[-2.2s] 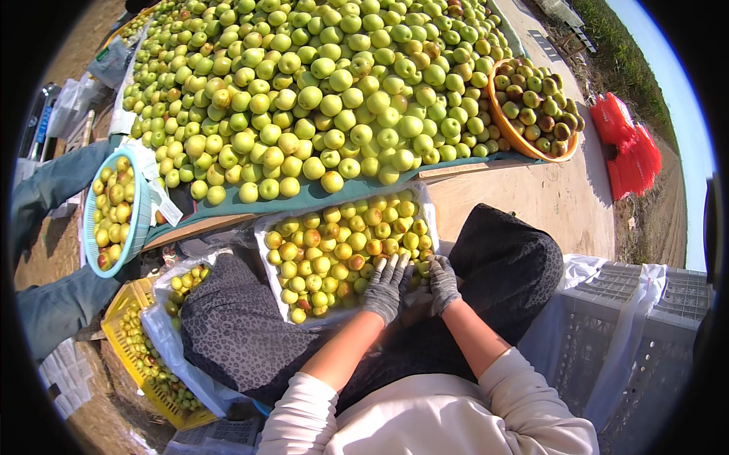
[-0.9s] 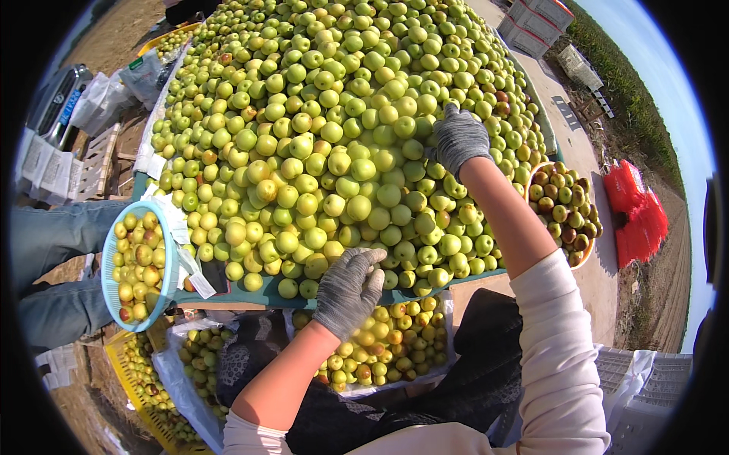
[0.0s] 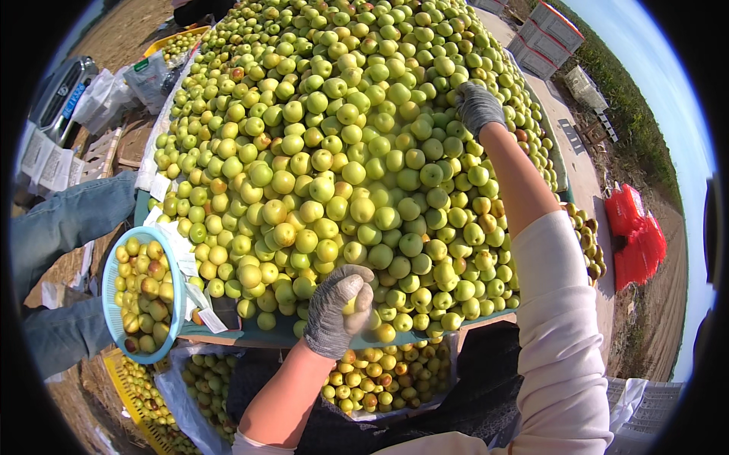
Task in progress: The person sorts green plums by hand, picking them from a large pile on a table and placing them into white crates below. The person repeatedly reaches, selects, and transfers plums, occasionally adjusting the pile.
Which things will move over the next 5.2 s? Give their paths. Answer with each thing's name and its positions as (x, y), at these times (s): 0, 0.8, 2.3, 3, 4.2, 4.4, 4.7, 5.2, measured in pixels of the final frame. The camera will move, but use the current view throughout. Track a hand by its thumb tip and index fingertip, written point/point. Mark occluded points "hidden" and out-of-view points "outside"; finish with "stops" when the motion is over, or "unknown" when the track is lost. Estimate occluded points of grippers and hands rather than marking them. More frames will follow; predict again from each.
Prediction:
yellow-green plum: (350, 305) (354, 297) (374, 367) (378, 366) (402, 383) (424, 374) (440, 373) (441, 368)
left hand: (354, 280)/(368, 275) (362, 274)/(373, 261) (379, 372)/(388, 340) (384, 368)/(393, 339) (407, 376)/(414, 350) (414, 387)/(419, 355) (389, 352)/(393, 331) (388, 352)/(388, 328)
right hand: (459, 98)/(462, 92) (392, 74)/(389, 53) (431, 384)/(444, 371) (451, 335)/(454, 322) (411, 388)/(416, 367) (414, 385)/(422, 364) (436, 377)/(442, 362) (442, 368)/(448, 361)

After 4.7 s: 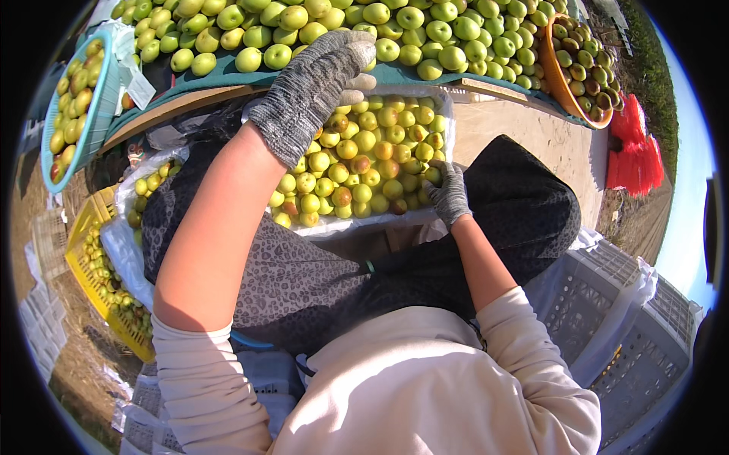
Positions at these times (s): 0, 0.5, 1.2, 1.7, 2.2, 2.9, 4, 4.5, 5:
left hand: (368, 45)/(373, 44) (367, 47)/(367, 42) (187, 101)/(199, 85) (204, 139)/(209, 119) (284, 127)/(281, 110) (338, 150)/(330, 125) (342, 137)/(336, 118) (336, 127)/(333, 104) (354, 137)/(348, 101)
right hand: (426, 182)/(434, 162) (433, 173)/(439, 167) (465, 130)/(462, 125) (363, 133)/(371, 116) (358, 125)/(371, 109) (356, 125)/(358, 110) (363, 129)/(359, 116) (367, 119)/(364, 105) (383, 165)/(391, 131)

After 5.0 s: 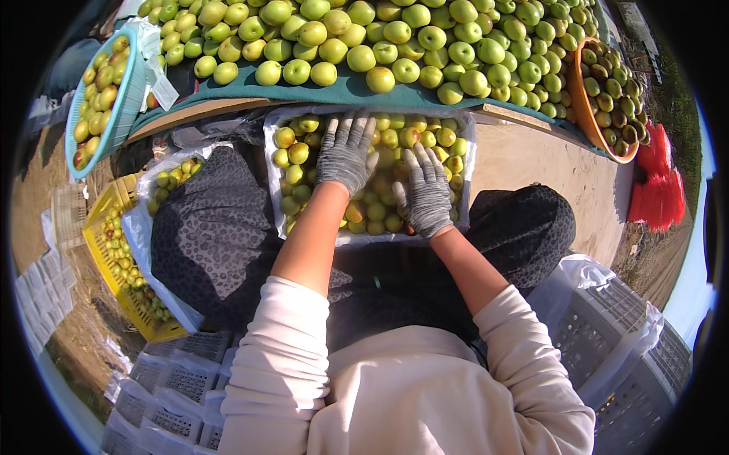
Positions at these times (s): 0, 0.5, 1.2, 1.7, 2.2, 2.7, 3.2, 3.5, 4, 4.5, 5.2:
white lined crate of plums: (370, 174) (370, 174) (362, 170) (399, 175) (412, 175) stops
left hand: (374, 153)/(370, 116) (346, 141)/(332, 115) (240, 164)/(249, 182) (289, 161)/(303, 160) (309, 164)/(309, 168) (341, 125)/(316, 128) (375, 126)/(359, 122) (383, 124)/(368, 126) (393, 137)/(389, 133) (412, 141)/(413, 136) (427, 142)/(428, 129)
right hand: (399, 184)/(410, 151) (424, 165)/(440, 139) (453, 163)/(450, 165) (479, 182)/(480, 176) (502, 155)/(510, 141) (415, 152)/(411, 125) outside outside outside outside outside

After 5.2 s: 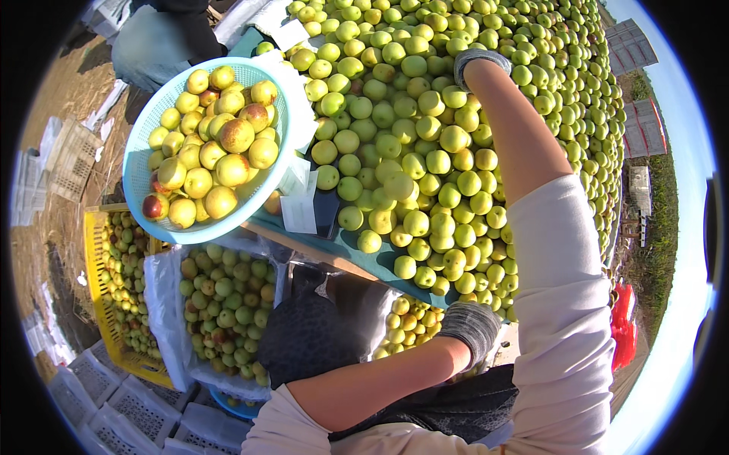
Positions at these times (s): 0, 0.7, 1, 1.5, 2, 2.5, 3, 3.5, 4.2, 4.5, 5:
yellow-green plum: hidden hidden hidden (385, 68) (507, 325) hidden hidden hidden hidden hidden hidden
left hand: (479, 352)/(479, 339) (485, 358)/(485, 335) (487, 356)/(488, 338) (493, 354)/(484, 349) (467, 325)/(445, 306) (404, 321)/(406, 307) (396, 314)/(405, 303) (392, 311)/(400, 298) (396, 318)/(400, 302) (396, 310)/(398, 296) (397, 317)/(402, 304)
right hand: (467, 75)/(467, 68) (369, 87)/(378, 81) (350, 88)/(366, 70) (389, 89)/(390, 61) (505, 325)/(492, 313) (413, 329)/(424, 314) (414, 315)/(417, 312) (411, 313)/(414, 306) (413, 329)/(423, 319) stops

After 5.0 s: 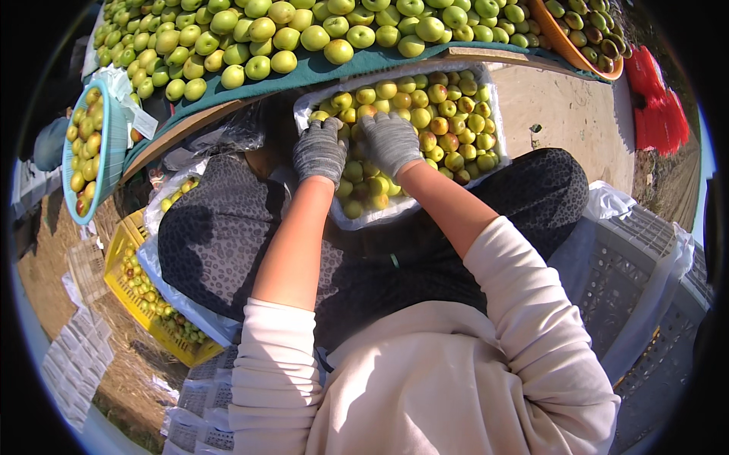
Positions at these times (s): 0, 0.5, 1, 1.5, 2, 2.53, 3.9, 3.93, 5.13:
left hand: (341, 140)/(337, 124) (356, 186)/(354, 179) (366, 191)/(362, 193) (369, 180)/(364, 183) (366, 192)/(362, 182) (365, 183)/(363, 177) (376, 193)/(374, 190) (375, 193)/(373, 190) (382, 198)/(380, 197)
right hand: (367, 141)/(369, 124) (364, 140)/(370, 123) (384, 171)/(381, 156) (380, 195)/(385, 174) (397, 208)/(407, 184) (396, 202)/(398, 194) (397, 210)/(401, 188) (398, 209)/(403, 189) (408, 200)/(403, 192)

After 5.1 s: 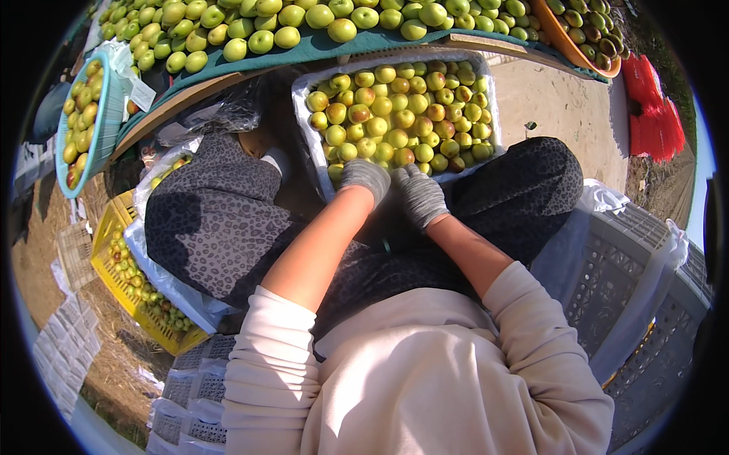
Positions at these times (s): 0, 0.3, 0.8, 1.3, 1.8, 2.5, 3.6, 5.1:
small green plum: hidden hidden hidden hidden (371, 162) (387, 157) hidden hidden
left hand: (375, 183)/(373, 182) (374, 187)/(372, 187) (372, 178)/(368, 179) (339, 150)/(326, 147) (372, 170)/(373, 140) (345, 145)/(345, 129) (356, 152)/(360, 125) (353, 130)/(350, 103)
right hand: (402, 186)/(397, 177) (396, 183)/(401, 177) (393, 180)/(400, 176) (384, 185)/(386, 161) (380, 155)/(375, 142) (382, 165)/(384, 146) (386, 174)/(387, 154) (359, 119)/(372, 104)

